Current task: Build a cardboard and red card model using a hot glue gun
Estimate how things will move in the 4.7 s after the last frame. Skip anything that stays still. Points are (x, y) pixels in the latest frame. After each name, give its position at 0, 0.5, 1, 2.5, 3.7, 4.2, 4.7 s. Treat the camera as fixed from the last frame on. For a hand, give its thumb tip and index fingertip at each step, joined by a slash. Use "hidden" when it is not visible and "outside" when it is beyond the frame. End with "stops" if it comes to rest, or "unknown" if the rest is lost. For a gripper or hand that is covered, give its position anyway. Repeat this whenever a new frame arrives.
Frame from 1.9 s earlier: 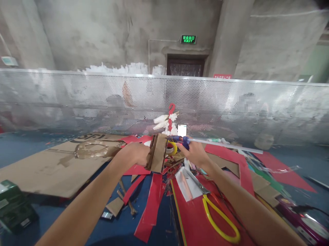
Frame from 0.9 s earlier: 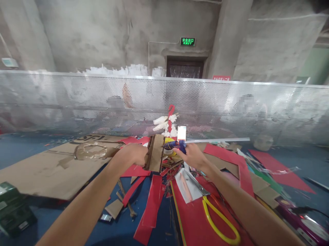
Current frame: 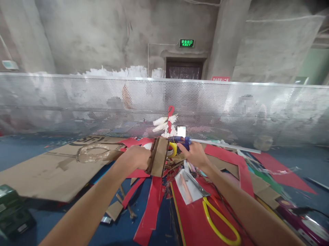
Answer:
cardboard model with hexagonal box and ring handle: (157, 156) (158, 157) (158, 156) (157, 156) (154, 153) (153, 149) (152, 148)
blue hot glue gun: (183, 141) (183, 141) (183, 143) (180, 146) (177, 148) (176, 150) (175, 151)
left hand: (150, 167)/(148, 164) (150, 167)/(149, 164) (152, 166)/(150, 163) (151, 165)/(149, 163) (147, 164)/(147, 162) (145, 161)/(147, 158) (143, 160)/(144, 156)
right hand: (178, 144)/(179, 145) (178, 144)/(179, 145) (178, 145)/(181, 146) (174, 148)/(178, 148) (173, 150)/(176, 150) (171, 153)/(174, 152) (171, 154)/(172, 153)

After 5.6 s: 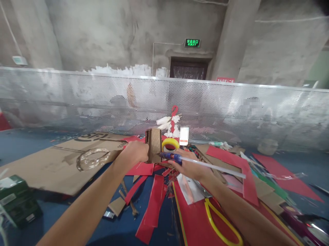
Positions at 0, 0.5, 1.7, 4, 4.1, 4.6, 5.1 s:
blue hot glue gun: (174, 158) (176, 156) (173, 161) (191, 156) (190, 158) (191, 163) (191, 163)
red card strip: (155, 200) (155, 200) (155, 200) (155, 200) (155, 200) (155, 200) (156, 191)
right hand: (169, 162)/(173, 159) (171, 160)/(172, 156) (169, 164)/(172, 162) (191, 162)/(198, 165) (189, 167)/(197, 168) (178, 176)/(178, 168) (150, 234)/(151, 202)

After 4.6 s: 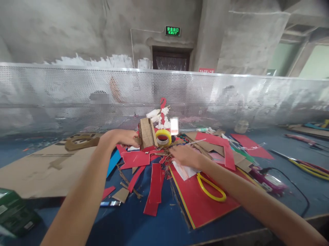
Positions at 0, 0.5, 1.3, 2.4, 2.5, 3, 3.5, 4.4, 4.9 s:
red card strip: (156, 182) (155, 176) (160, 154) (158, 135) stops
right hand: (173, 161)/(172, 154) (155, 209)/(152, 186) (157, 147)/(158, 144) (158, 129)/(163, 124) (158, 129)/(162, 125) (159, 129)/(164, 125) (159, 130)/(165, 125) stops

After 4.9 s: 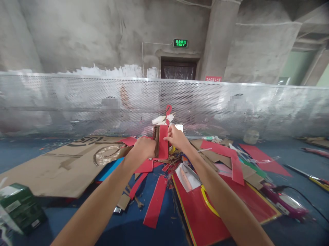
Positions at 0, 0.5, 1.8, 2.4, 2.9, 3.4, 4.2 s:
cardboard model with hexagonal box and ring handle: (157, 142) (157, 142) (149, 134) (159, 148) (151, 135) (155, 139) (159, 146)
red card strip: (163, 142) (164, 142) (145, 133) (163, 148) (146, 135) (148, 139) (151, 147)
left hand: (153, 151)/(153, 150) (152, 152)/(152, 151) (137, 149)/(139, 149) (149, 157)/(148, 156) (141, 150)/(142, 148) (144, 155)/(149, 149) unknown
right hand: (165, 138)/(169, 133) (165, 137)/(168, 132) (153, 155)/(151, 160) (160, 144)/(159, 130) (151, 157)/(151, 160) (159, 144)/(165, 142) (166, 142)/(168, 145)

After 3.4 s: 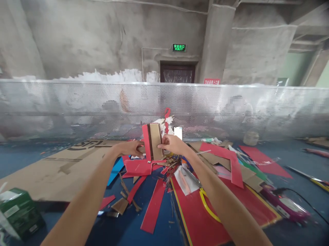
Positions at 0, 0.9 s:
cardboard model with hexagonal box and ring handle: (153, 142) (157, 149)
red card strip: (147, 142) (149, 150)
right hand: (158, 147)/(163, 145) (164, 145)/(167, 148)

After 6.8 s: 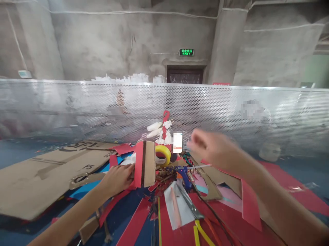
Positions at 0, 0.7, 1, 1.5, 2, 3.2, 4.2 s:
cardboard model with hexagonal box and ring handle: (145, 165) (148, 179) (146, 173) (149, 170) (151, 169) (151, 172) (152, 173)
blue hot glue gun: (184, 174) (183, 168) (190, 160) (186, 143) (186, 150) (175, 164) (178, 158)
red card strip: (139, 165) (140, 178) (135, 171) (141, 167) (143, 166) stops
left hand: (129, 175)/(135, 171) (133, 182)/(139, 180) (137, 178)/(139, 176) (143, 175)/(143, 172) stops

